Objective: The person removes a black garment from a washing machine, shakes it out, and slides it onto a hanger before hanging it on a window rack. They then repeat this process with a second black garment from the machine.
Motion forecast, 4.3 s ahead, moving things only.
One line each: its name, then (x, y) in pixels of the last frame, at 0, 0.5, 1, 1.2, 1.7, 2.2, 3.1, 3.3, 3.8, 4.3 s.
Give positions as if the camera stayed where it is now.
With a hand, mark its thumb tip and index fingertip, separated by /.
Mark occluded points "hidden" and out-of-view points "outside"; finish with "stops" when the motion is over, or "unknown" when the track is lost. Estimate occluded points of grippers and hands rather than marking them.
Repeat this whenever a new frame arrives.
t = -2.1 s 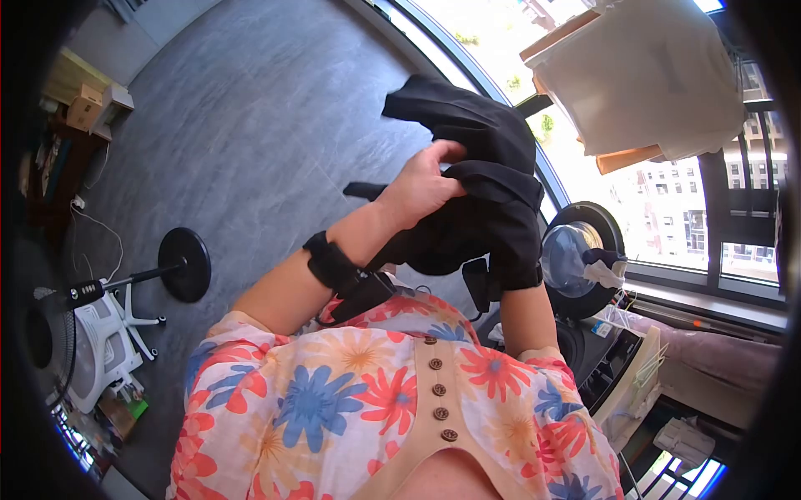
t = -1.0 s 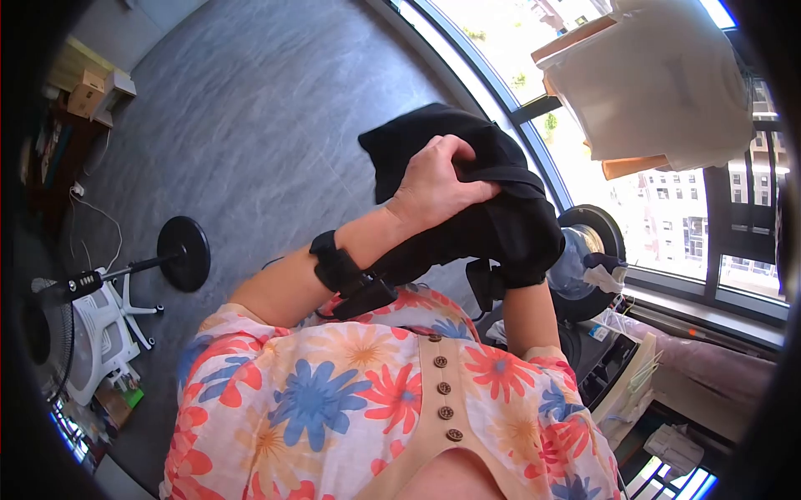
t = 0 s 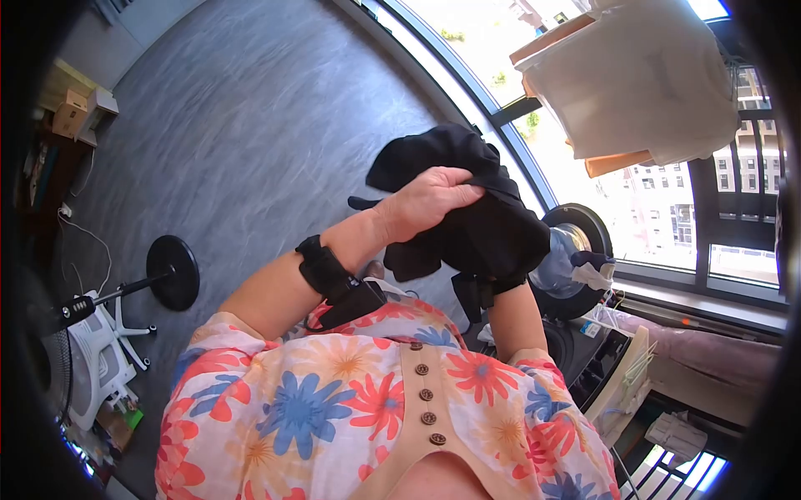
black garment: (469, 212) (419, 197) (356, 183) (355, 136) (403, 134) (417, 155) (427, 166) (423, 183) (426, 220) (438, 189)
left hand: (482, 187)/(495, 195) (385, 103)/(378, 110) (244, 5)/(263, 7) (392, 46)/(411, 43) (375, 171)/(367, 107) (318, 112)/(338, 111) (401, 143)/(394, 114) (415, 147)/(423, 133) (416, 177)/(415, 168) (417, 168)/(419, 163)
right hand: (471, 183)/(475, 160) (465, 184)/(470, 165) (626, 228)/(635, 223) (571, 164)/(585, 141) (452, 69)/(433, 65) (563, 103)/(552, 95) (421, 158)/(423, 130) (412, 161)/(416, 134) (409, 213)/(413, 183) (426, 171)/(425, 146)

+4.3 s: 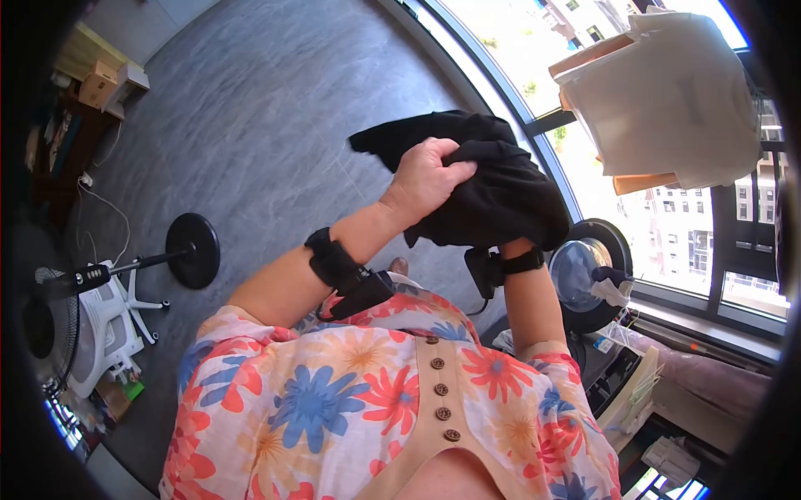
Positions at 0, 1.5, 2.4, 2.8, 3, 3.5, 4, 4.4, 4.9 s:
black garment: (491, 190) (504, 227) (494, 219) (407, 154) (391, 150) (453, 126) (461, 144) (498, 144) (530, 101)
left hand: (473, 168)/(474, 164) (517, 188)/(521, 200) (466, 150)/(465, 147) (212, 58)/(216, 66) (219, 31)/(228, 36) (473, 49)/(478, 16) (472, 106)/(457, 71) (421, 160)/(412, 143) outside
right hand: (481, 172)/(482, 147) (478, 203)/(491, 173) (514, 204)/(527, 179) (628, 275)/(625, 266) (660, 273)/(654, 271) (542, 170)/(551, 142) (531, 73)/(528, 56) (599, 68)/(594, 48) (683, 145)/(678, 122)

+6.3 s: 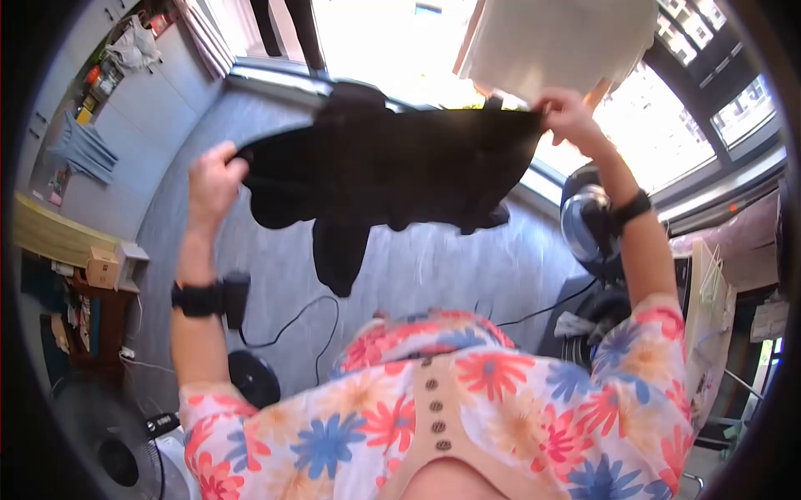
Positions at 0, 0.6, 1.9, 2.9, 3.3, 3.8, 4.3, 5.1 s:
black garment: (382, 169) (408, 224) (405, 135) (397, 200) (491, 195) (609, 211) (547, 217) (502, 174)
left hand: (248, 164)/(245, 168) (296, 253)/(300, 239) (280, 125)/(294, 117) (368, 214)/(379, 193) (374, 247)/(372, 230) (438, 228)/(447, 217) (412, 206)/(407, 207) (290, 141)/(291, 148)
right hand: (538, 121)/(529, 116) (530, 122)/(523, 114) (544, 154)/(541, 155) (458, 87)/(438, 84) (587, 15)/(576, 0) unknown

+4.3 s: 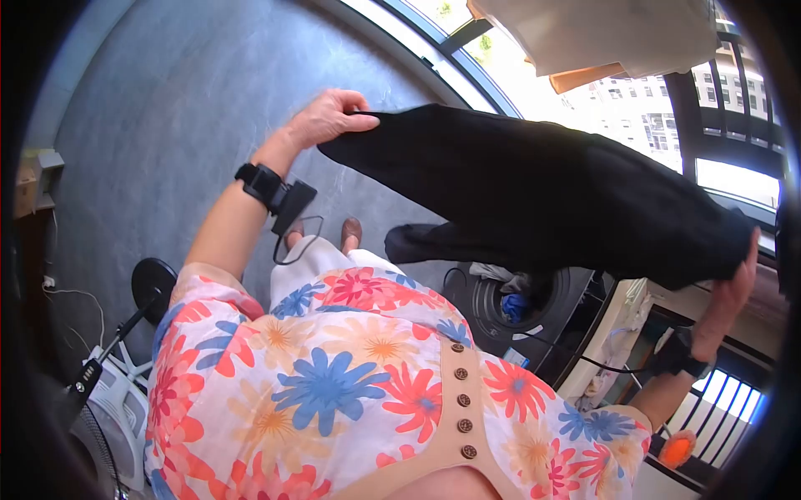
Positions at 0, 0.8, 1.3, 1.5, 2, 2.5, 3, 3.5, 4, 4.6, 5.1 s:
black garment: (538, 194) (513, 131) (454, 91) (461, 129) (451, 177) (451, 164) (442, 148) (399, 109) (442, 103) (447, 47) outside
left hand: (368, 122)/(360, 121) (222, 10)/(221, 21) (208, 12)/(205, 21) outside/(268, 4) (321, 99)/(333, 73) (314, 38)/(336, 28) (367, 86)/(377, 72) outside (351, 51)/(378, 44) outside unknown
right hand: (748, 247)/(742, 230) (702, 204)/(691, 196) (671, 173)/(663, 173) (663, 147)/(665, 137) (573, 125)/(569, 153) (550, 132)/(539, 103) (557, 94)/(524, 98) (485, 52)/(461, 71) (566, 16)/(520, 19) (602, 49)/(574, 31) (527, 58)/(470, 28)

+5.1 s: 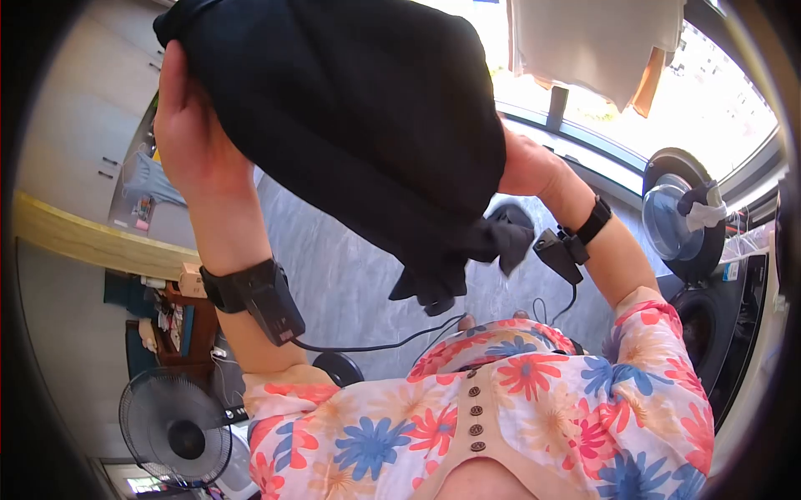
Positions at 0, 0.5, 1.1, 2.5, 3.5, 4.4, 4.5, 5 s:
black garment: (363, 125) (405, 180) (448, 183) (424, 200) (407, 216) (448, 253) (436, 266) (411, 265)
left hand: (166, 65)/(202, 20) (332, 236)/(372, 202) (353, 159)/(375, 158) (328, 196)/(341, 186) (317, 173)/(343, 164) (461, 218)/(473, 204) (443, 228)/(458, 212) (340, 208)/(334, 196)
right hand: (472, 148)/(445, 147) (451, 68)/(431, 90) (493, 87)/(493, 108) (476, 89)/(468, 101) (495, 142)/(488, 139) (474, 205)/(463, 188) (461, 224)/(467, 221) (453, 229)/(454, 239)

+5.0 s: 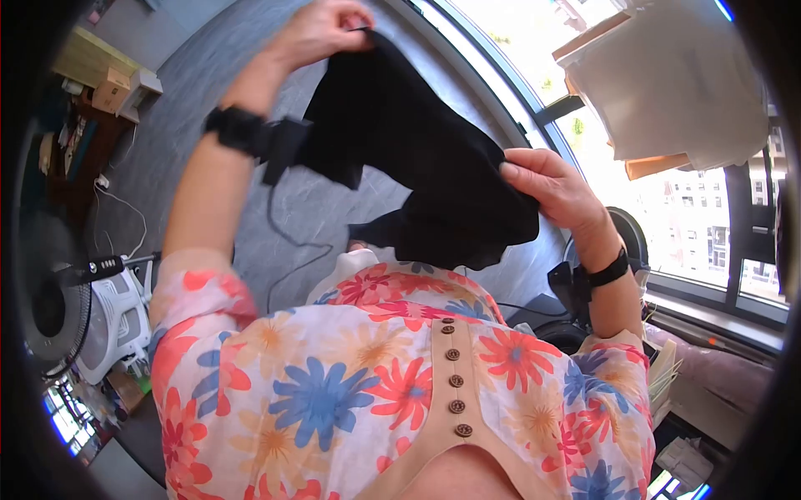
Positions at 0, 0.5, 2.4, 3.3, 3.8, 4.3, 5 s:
black garment: (425, 162) (500, 165) (489, 141) (515, 127) (474, 129) (482, 137) (528, 118)
left hand: (365, 48)/(365, 31) (406, 184)/(413, 183) (435, 36)/(441, 52) (443, 49)/(458, 59) (426, 12)/(448, 28) (535, 100)/(529, 100) (408, 157)/(425, 120)
right hand: (518, 159)/(505, 168) (587, 118)/(556, 105) (590, 125)/(574, 140) (656, 123)/(632, 109) (544, 120)/(545, 124) (554, 128)/(565, 60) (659, 56)/(640, 17)

